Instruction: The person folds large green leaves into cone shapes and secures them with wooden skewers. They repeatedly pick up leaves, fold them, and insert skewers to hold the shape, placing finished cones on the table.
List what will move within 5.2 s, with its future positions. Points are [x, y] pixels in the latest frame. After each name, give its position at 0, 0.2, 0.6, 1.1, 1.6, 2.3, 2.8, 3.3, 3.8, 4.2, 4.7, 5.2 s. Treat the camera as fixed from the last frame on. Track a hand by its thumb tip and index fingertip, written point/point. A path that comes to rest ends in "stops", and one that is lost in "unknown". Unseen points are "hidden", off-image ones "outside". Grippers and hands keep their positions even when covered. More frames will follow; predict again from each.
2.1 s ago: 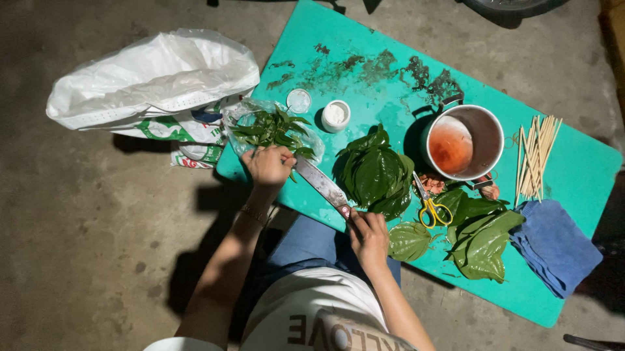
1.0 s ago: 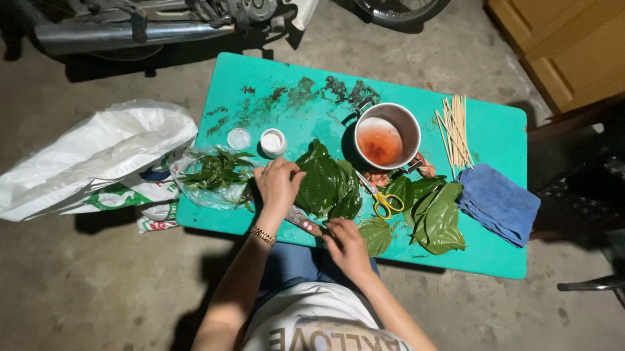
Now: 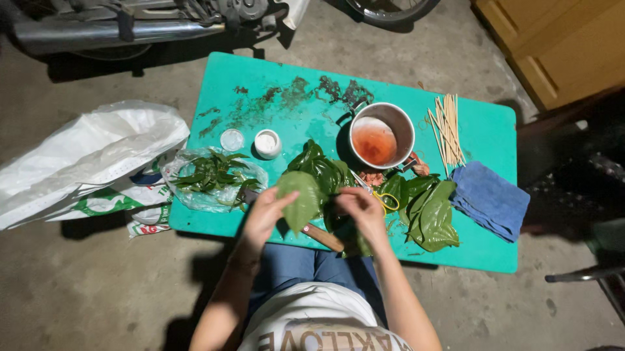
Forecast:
yellow-handled scissors: [379, 196] [371, 194] [380, 198] [293, 154] [276, 152] [299, 196] [291, 202] [305, 199] [313, 209] [322, 201] [392, 209] [396, 209]
large green betel leaf: [299, 198] [268, 195] [260, 197] [246, 199] [246, 204] [245, 188] [256, 188] [261, 187] [272, 186] [272, 183] [278, 184] [321, 203]
left hand: [294, 194]/[300, 186] [265, 190]/[270, 183] [253, 192]/[259, 182] [238, 200]/[242, 188] [238, 204]/[243, 193] [228, 191]/[235, 181] [239, 190]/[247, 178] [244, 190]/[252, 178] [255, 188]/[265, 176] [256, 185]/[265, 172] [264, 186]/[271, 174] [309, 199]/[318, 188]
right hand: [342, 203]/[343, 193] [381, 206]/[385, 197] [382, 206]/[386, 201] [298, 161]/[304, 152] [276, 159]/[284, 152] [310, 204]/[308, 198] [302, 216]/[304, 205] [314, 214]/[318, 203] [332, 211]/[323, 216] [340, 210]/[331, 211] [394, 221]/[399, 216] [401, 219]/[405, 219]

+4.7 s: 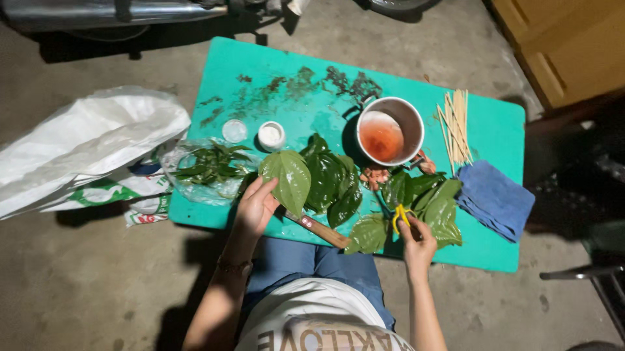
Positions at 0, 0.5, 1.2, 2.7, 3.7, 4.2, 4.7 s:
large green betel leaf: [286, 179] [330, 200] [340, 195] [343, 190] [335, 188] stops
left hand: [272, 181]/[280, 169] [317, 197]/[327, 186] [340, 205]/[340, 185] [330, 200]/[339, 195] [332, 197]/[332, 194] stops
right hand: [401, 223]/[406, 217] [408, 221]/[412, 221] [355, 210]/[361, 203] [348, 206]/[347, 202] [340, 210]/[342, 206] [347, 208]/[345, 208] [345, 216]/[346, 210]

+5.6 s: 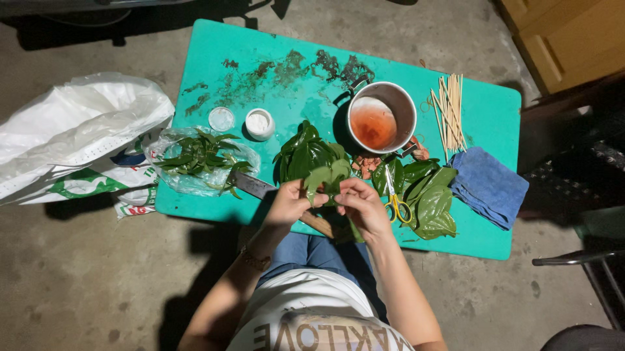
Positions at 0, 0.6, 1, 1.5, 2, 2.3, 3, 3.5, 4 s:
large green betel leaf: [326, 179] [325, 177] [324, 175] [322, 177] [321, 187] [319, 190] [325, 188] [318, 194] [312, 186]
right hand: [340, 196]/[341, 187] [339, 187]/[340, 182] [338, 188]/[338, 178] [335, 193]/[333, 177] [335, 196]/[336, 186] [333, 201]/[332, 193] [341, 194]/[341, 183] [330, 194]/[328, 186] [329, 193]/[328, 186]

